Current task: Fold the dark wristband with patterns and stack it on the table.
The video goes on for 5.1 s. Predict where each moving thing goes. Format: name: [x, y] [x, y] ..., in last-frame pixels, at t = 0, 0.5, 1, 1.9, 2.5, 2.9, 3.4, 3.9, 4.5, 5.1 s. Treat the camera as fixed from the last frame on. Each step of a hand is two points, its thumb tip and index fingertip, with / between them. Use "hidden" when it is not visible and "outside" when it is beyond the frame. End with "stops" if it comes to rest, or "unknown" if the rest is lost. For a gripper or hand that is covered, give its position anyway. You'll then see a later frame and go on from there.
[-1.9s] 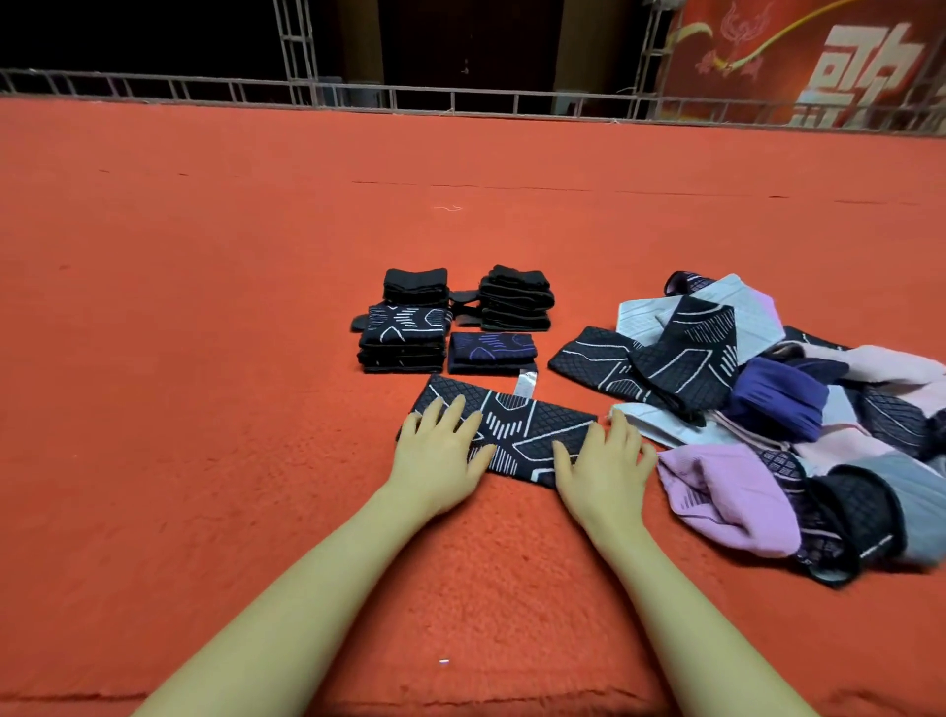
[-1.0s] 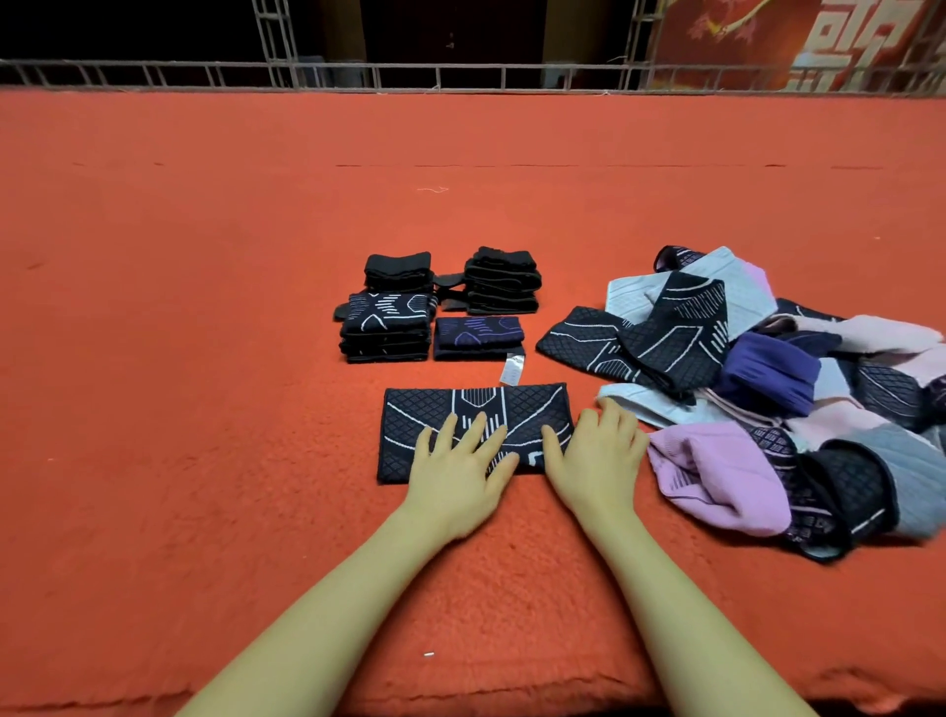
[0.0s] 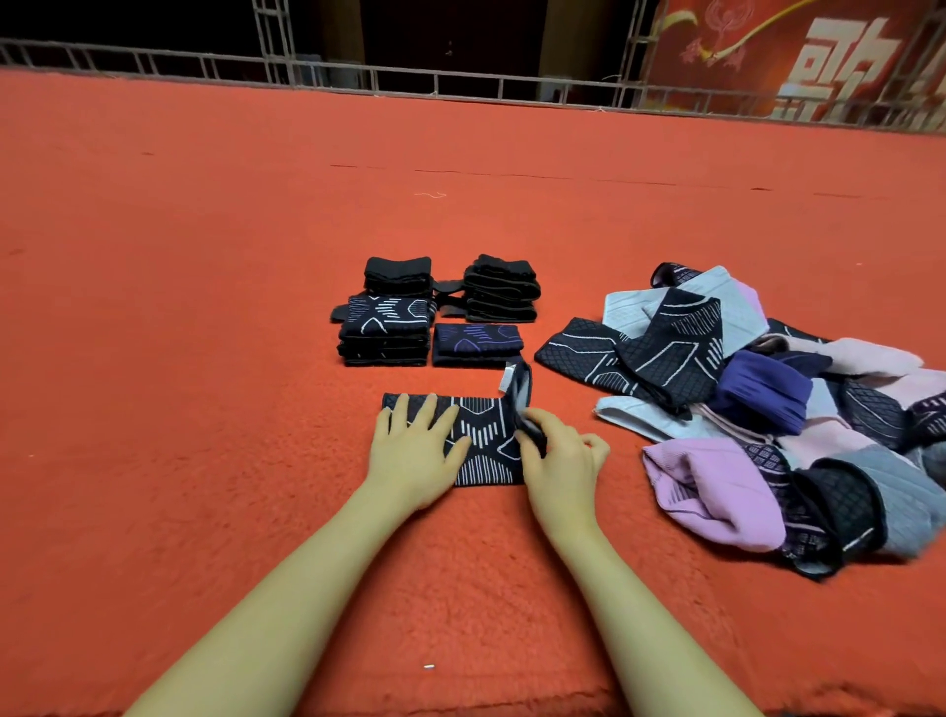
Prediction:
black wristband with white line pattern: [473, 438] [444, 438] [447, 438] [484, 433] [483, 435] [484, 418] [487, 435] [488, 378] [491, 292] [482, 326]
left hand: [464, 434]/[452, 395] [406, 477]/[369, 455] [401, 455]/[402, 399] [473, 441]/[492, 405] [476, 446]/[487, 413] [464, 400]/[477, 351] [460, 434]/[467, 415] [467, 376]/[473, 359] [469, 291]/[476, 287] [487, 361]/[478, 321]
right hand: [517, 438]/[516, 412] [435, 461]/[435, 437] [459, 456]/[459, 408] [499, 443]/[519, 440] [501, 447]/[522, 440] [506, 424]/[508, 417] [498, 432]/[498, 413] [504, 375]/[496, 361] [506, 288]/[502, 281] [504, 360]/[495, 328]

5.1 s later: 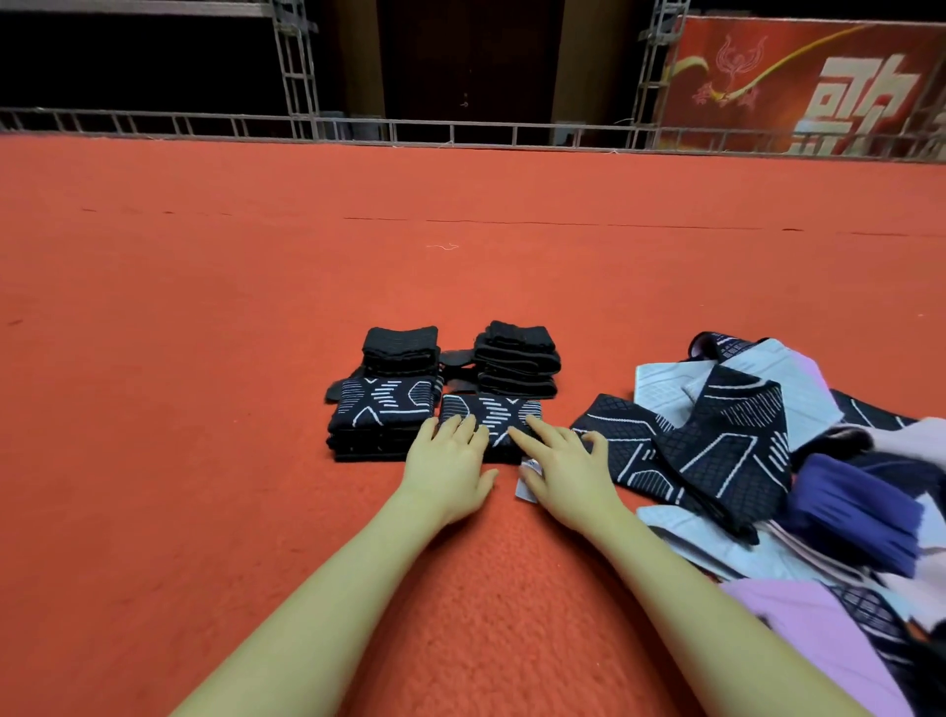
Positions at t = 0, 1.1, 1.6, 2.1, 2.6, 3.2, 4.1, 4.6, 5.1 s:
dark patterned wristband with pink lining: [828, 636] [710, 602] [521, 565] [532, 555] [514, 552] [506, 566] [502, 573] [495, 545] [511, 541]
left hand: [498, 460]/[487, 409] [668, 564]/[671, 541] [432, 554]/[430, 536] [570, 632]/[560, 555] [469, 554]/[473, 548] [482, 588]/[461, 601] [464, 502]/[474, 499] [407, 499]/[407, 486] [490, 598]/[489, 584]
right hand: [518, 457]/[507, 417] [700, 559]/[690, 563] [569, 575]/[546, 540] [581, 558]/[601, 529] [569, 571]/[591, 586] [545, 549]/[533, 496] [547, 573]/[547, 572] [570, 516]/[565, 495] [535, 576]/[529, 557]

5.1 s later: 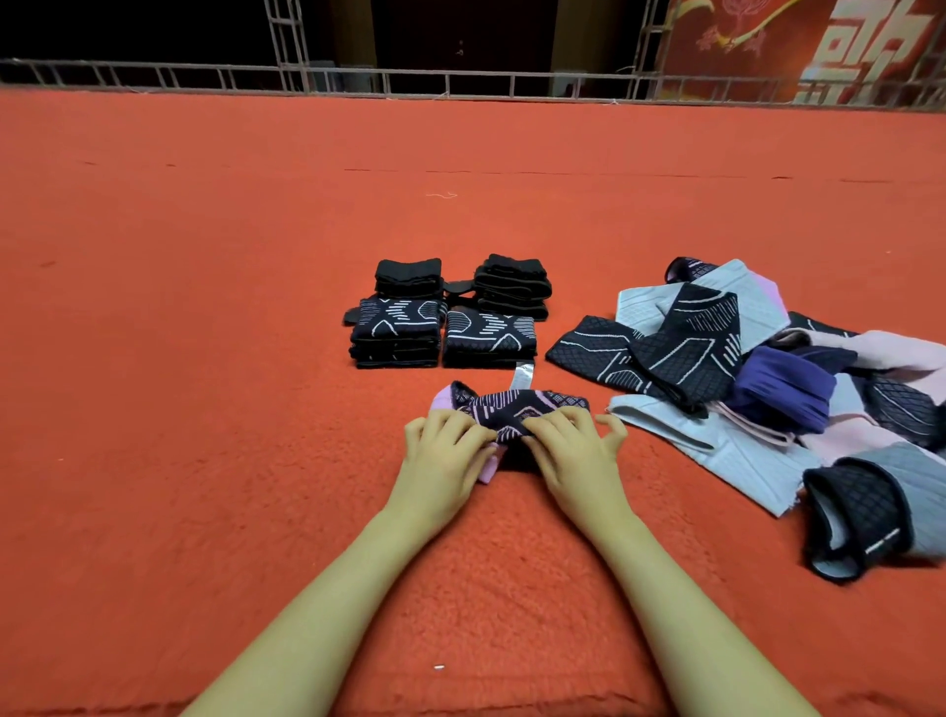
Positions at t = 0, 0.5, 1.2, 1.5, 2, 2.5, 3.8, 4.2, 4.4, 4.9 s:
dark patterned wristband with pink lining: [508, 421] [515, 413] [512, 408] [513, 406] [507, 398] [493, 397] [489, 392] [480, 405] [482, 408] [469, 388]
left hand: [492, 444]/[491, 435] [464, 429]/[465, 424] [504, 423]/[490, 407] [486, 407]/[488, 390] [464, 396]/[469, 389] [438, 391]/[447, 381] [451, 350]/[445, 360] [443, 350]/[436, 362] [435, 355]/[432, 364] [416, 378]/[403, 389]
right hand: [527, 430]/[522, 421] [559, 372]/[554, 379] [524, 417]/[522, 399] [525, 401]/[523, 397] [547, 372]/[545, 383] [539, 383]/[543, 362] [505, 388]/[528, 359] [480, 420]/[499, 377] [469, 443]/[477, 394] [527, 390]/[531, 387]

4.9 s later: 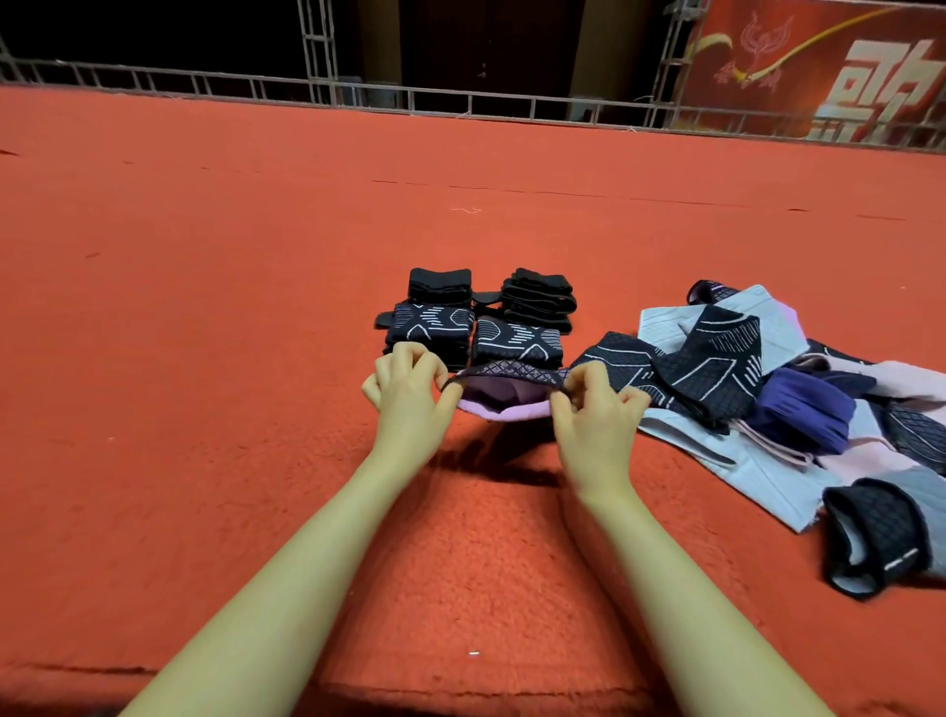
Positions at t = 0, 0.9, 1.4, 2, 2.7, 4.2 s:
dark patterned wristband with pink lining: [506, 390] [518, 432] [511, 417] [527, 426] stops
left hand: [455, 378]/[443, 387] [509, 465]/[489, 449] [470, 403]/[470, 376] [490, 413]/[476, 431] [477, 403]/[466, 378] [459, 401]/[452, 399]
right hand: [562, 395]/[565, 392] [534, 432]/[524, 424] [563, 374]/[555, 376] [564, 412]/[567, 424] [496, 399]/[503, 379] [512, 396]/[512, 405]

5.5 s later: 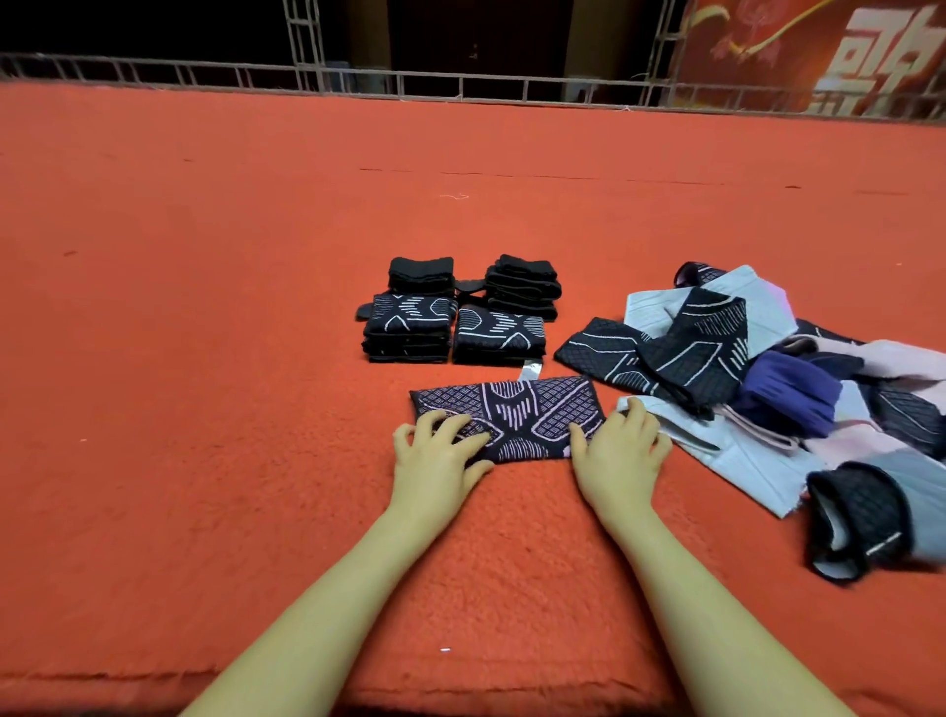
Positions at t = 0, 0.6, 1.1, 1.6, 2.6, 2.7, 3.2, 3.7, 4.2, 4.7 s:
dark patterned wristband with pink lining: hidden hidden [508, 431] [471, 430] [508, 418] [526, 421] [512, 424] [518, 427] [512, 412] [504, 418]

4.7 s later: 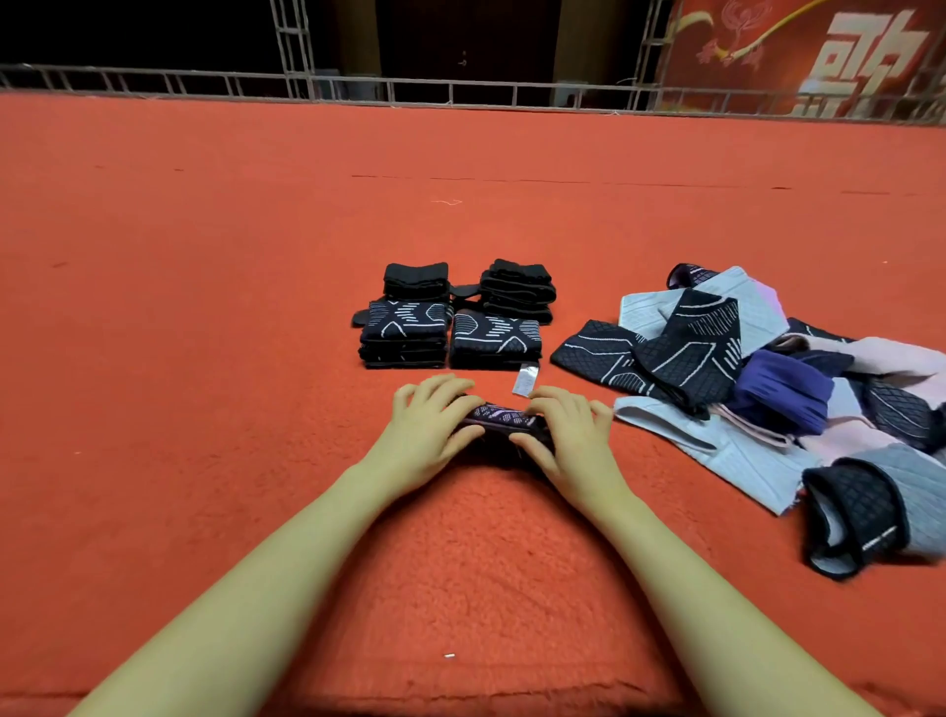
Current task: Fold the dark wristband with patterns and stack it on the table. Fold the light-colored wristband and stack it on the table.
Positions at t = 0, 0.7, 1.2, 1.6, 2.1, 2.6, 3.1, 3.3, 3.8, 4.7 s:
dark patterned wristband with pink lining: [503, 423] [501, 330] [497, 306] [496, 326] stops
light blue-gray wristband: [726, 449] [726, 449] [726, 449] [726, 449] [726, 449] [733, 452] [686, 438] [623, 433] [534, 441] [530, 433]
left hand: [478, 424]/[479, 403] [479, 339]/[479, 328] [479, 316]/[477, 313] [485, 360]/[476, 336] [523, 368]/[519, 337] [619, 404]/[622, 391] [590, 382]/[596, 385] [529, 383]/[532, 391] [444, 434]/[433, 405] [495, 460]/[496, 443]
right hand: [513, 430]/[523, 407] [519, 332]/[517, 325] [513, 305]/[509, 299] [511, 341]/[506, 317] [563, 379]/[562, 353] [651, 409]/[647, 418] [625, 388]/[622, 388] [564, 425]/[568, 398] [479, 388]/[470, 374] [515, 467]/[514, 459]

